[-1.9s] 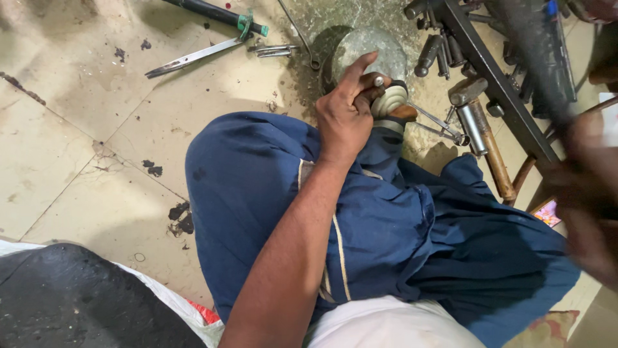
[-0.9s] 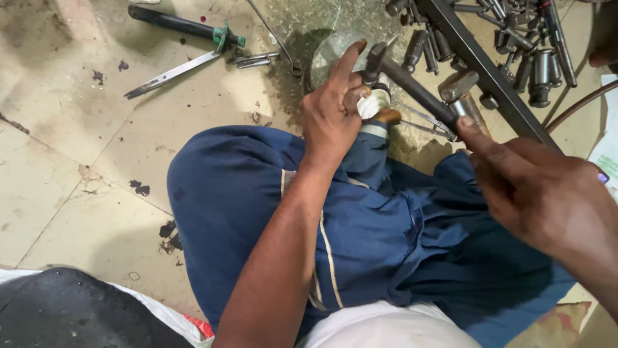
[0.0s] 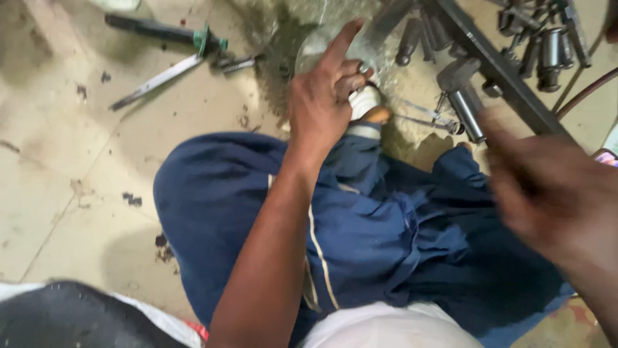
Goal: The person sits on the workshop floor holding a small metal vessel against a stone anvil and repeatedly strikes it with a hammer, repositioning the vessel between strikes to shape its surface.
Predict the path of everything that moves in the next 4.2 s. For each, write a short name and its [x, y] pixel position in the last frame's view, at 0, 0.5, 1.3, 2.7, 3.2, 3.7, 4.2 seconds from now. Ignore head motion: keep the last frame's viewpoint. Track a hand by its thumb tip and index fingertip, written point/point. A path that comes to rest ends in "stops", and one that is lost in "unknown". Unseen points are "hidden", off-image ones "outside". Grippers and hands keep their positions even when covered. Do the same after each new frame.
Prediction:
dark-handled steel hammer: [462, 77] [528, 45] [526, 28] outside [545, 15] [532, 32] [535, 24]
small steel punch: [363, 69] [375, 45] [419, 18] hidden outside [461, 2] [469, 3]
small ridged silver vessel: [364, 101] [364, 101] [364, 101] [398, 44] [422, 47] stops
left hand: [353, 74]/[355, 23] [365, 52]/outside [401, 25]/outside [438, 22]/outside outside [457, 8]/outside [454, 11]/outside
right hand: [499, 152]/[506, 110] [501, 124]/[512, 76] [520, 102]/[533, 64] [481, 11]/outside [531, 60]/[532, 50] [536, 89]/[547, 67] [549, 82]/[557, 52]

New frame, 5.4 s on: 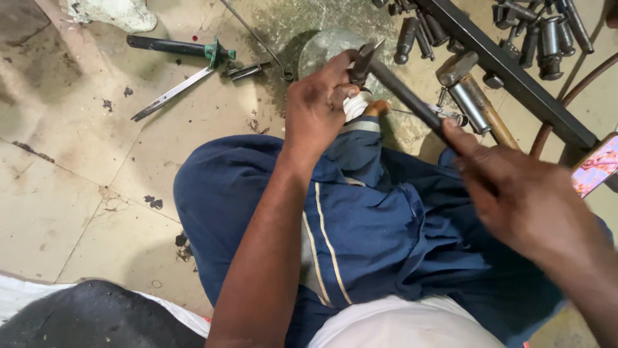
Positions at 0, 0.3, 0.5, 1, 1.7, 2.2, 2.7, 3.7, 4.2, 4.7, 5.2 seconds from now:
dark-handled steel hammer: [413, 102] [407, 107] [499, 78] [449, 86] [410, 116] [518, 112] [499, 102] [543, 54] [458, 92] [505, 65] [440, 102]
small steel punch: hidden hidden [342, 85] [341, 91] [367, 73] [386, 60] [408, 62] [394, 56] [384, 61] [373, 67] [362, 76]
left hand: [347, 84]/[354, 51] [342, 89]/[347, 57] [336, 92]/[339, 60] [338, 92]/[333, 66] [344, 99]/[336, 70] [380, 68]/[387, 28] [402, 72]/[424, 29] [369, 76]/[410, 15] [384, 74]/[397, 14] [360, 77]/[380, 23] [352, 79]/[363, 37]
right hand: [463, 187]/[453, 137] [475, 180]/[464, 128] [491, 173]/[496, 114] [484, 182]/[476, 130] [487, 183]/[461, 131] [526, 181]/[539, 146] [516, 173]/[526, 132] [540, 132]/[558, 89] [510, 155]/[517, 113] [515, 156]/[524, 114] [499, 183]/[487, 126]

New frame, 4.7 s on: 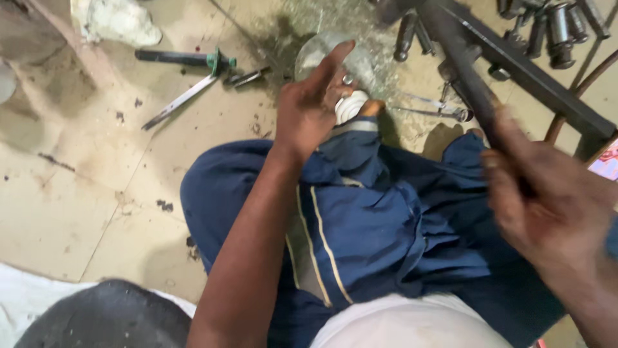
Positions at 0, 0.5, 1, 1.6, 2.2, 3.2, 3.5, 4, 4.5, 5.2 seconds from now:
dark-handled steel hammer: [465, 77] [402, 115] [416, 96] [487, 116] [514, 169] [480, 160] [468, 156] [458, 115] [466, 120] [429, 126]
small steel punch: [347, 80] [336, 90] [324, 99] [288, 106] [331, 135] [298, 83] [323, 100] [327, 106] [327, 111] [319, 120]
small ridged silver vessel: [351, 105] [351, 105] [351, 105] [351, 105] [355, 115] [344, 132] stops
left hand: [337, 90]/[348, 41] [328, 92]/[332, 55] [321, 103]/[313, 67] [304, 112]/[294, 83] [368, 132]/[354, 111] [311, 92]/[309, 65] [323, 109]/[330, 83] [327, 113]/[334, 80] [317, 116]/[325, 85] [313, 126]/[317, 96]
right hand: [480, 164]/[484, 124] [463, 190]/[443, 138] [471, 195]/[445, 138] [498, 178]/[512, 141] [513, 228]/[517, 207] [491, 234]/[498, 203] [488, 242]/[503, 187] [500, 227]/[507, 170] [479, 226]/[469, 168] [467, 231]/[453, 182]

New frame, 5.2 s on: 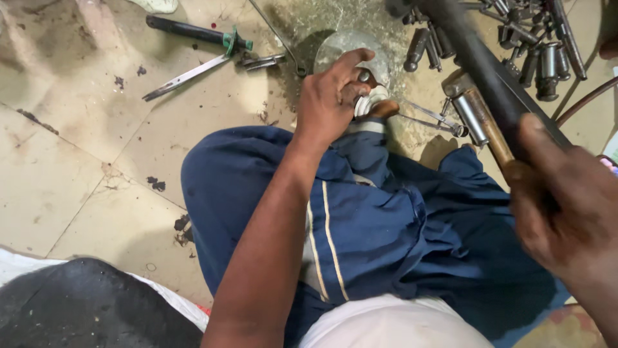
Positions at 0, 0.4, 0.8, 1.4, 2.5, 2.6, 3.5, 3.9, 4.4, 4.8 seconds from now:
dark-handled steel hammer: [483, 72] [472, 83] [436, 114] [531, 86] [419, 124] [446, 110] [416, 114] [424, 100] [488, 56] [454, 85]
small steel punch: [364, 77] [361, 81] [362, 87] [335, 98] [349, 109] [347, 108] [364, 95] [369, 84] [376, 68] [383, 65]
left hand: [355, 83]/[369, 52] [348, 91]/[365, 58] [351, 92]/[362, 62] [345, 103]/[331, 70] [341, 110]/[340, 74] [341, 111]/[339, 75] [347, 100]/[350, 60] [354, 90]/[356, 44] [372, 75]/[379, 23] [380, 74]/[393, 19]
right hand: [499, 169]/[500, 119] [510, 189]/[505, 136] [507, 185]/[487, 141] [538, 173]/[551, 120] [484, 186]/[457, 145] [492, 180]/[476, 141] [502, 183]/[474, 145] [498, 173]/[475, 128] [522, 152]/[510, 96] [524, 153]/[510, 100]

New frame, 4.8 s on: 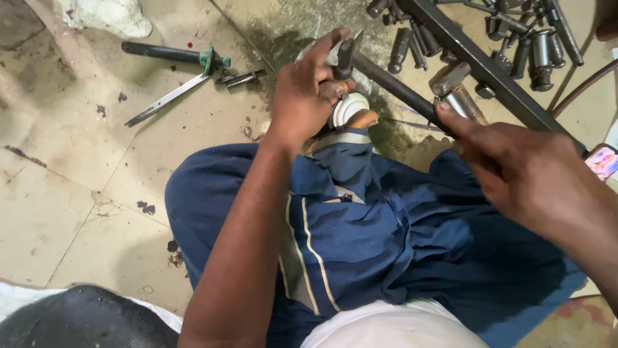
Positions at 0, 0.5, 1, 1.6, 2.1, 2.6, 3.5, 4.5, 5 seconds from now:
dark-handled steel hammer: [406, 95] [457, 61] [422, 79] [398, 100] [466, 76] [407, 68] [474, 62] [450, 53] [440, 63]
small steel punch: [339, 77] [347, 72] [343, 77] [330, 97] [299, 108] [330, 99] [352, 60] [355, 64] [353, 70]
small ridged silver vessel: [350, 110] [350, 110] [350, 110] [350, 110] [350, 110] [362, 104] stops
left hand: [340, 85]/[343, 30] [343, 81]/[354, 28] [337, 87]/[349, 40] [331, 98]/[328, 64] [309, 113]/[284, 83] [333, 101]/[321, 72] [350, 67]/[356, 43] [342, 75]/[355, 32] [351, 74]/[352, 33]
right hand: [481, 159]/[459, 108] [486, 138]/[474, 95] [481, 151]/[463, 102] [470, 178]/[446, 125] [454, 125]/[459, 113] [377, 94]/[393, 88] [463, 115]/[469, 96] [480, 135]/[482, 80] [483, 137]/[474, 92]

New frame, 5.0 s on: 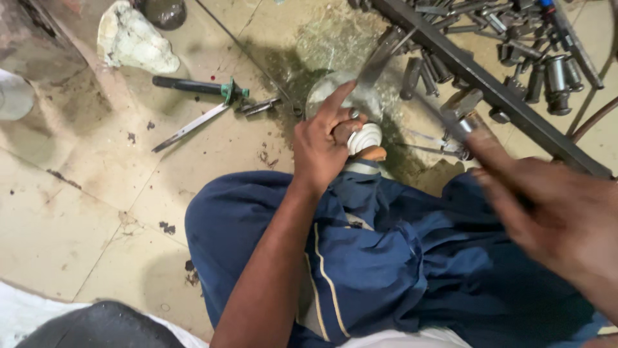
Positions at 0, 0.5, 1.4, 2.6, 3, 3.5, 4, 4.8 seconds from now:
dark-handled steel hammer: [439, 114] [437, 126] [467, 136] [537, 84] [495, 91] [425, 104] [420, 126] [445, 121]
small steel punch: [354, 115] [372, 113] [404, 110] [330, 135] [326, 134] [331, 132] [344, 122] [321, 128]
left hand: [353, 118]/[353, 81] [375, 110]/[378, 67] [398, 109]/[416, 64] [334, 140]/[315, 103] [331, 139]/[312, 102] [334, 136]/[314, 100] [350, 123]/[333, 85] [331, 131]/[315, 97]
right hand: [486, 189]/[474, 145] [490, 174]/[490, 132] [495, 198]/[498, 163] [524, 203]/[557, 154] [493, 190]/[514, 135] [459, 188]/[449, 150] [470, 185]/[456, 146] [455, 178]/[463, 145]

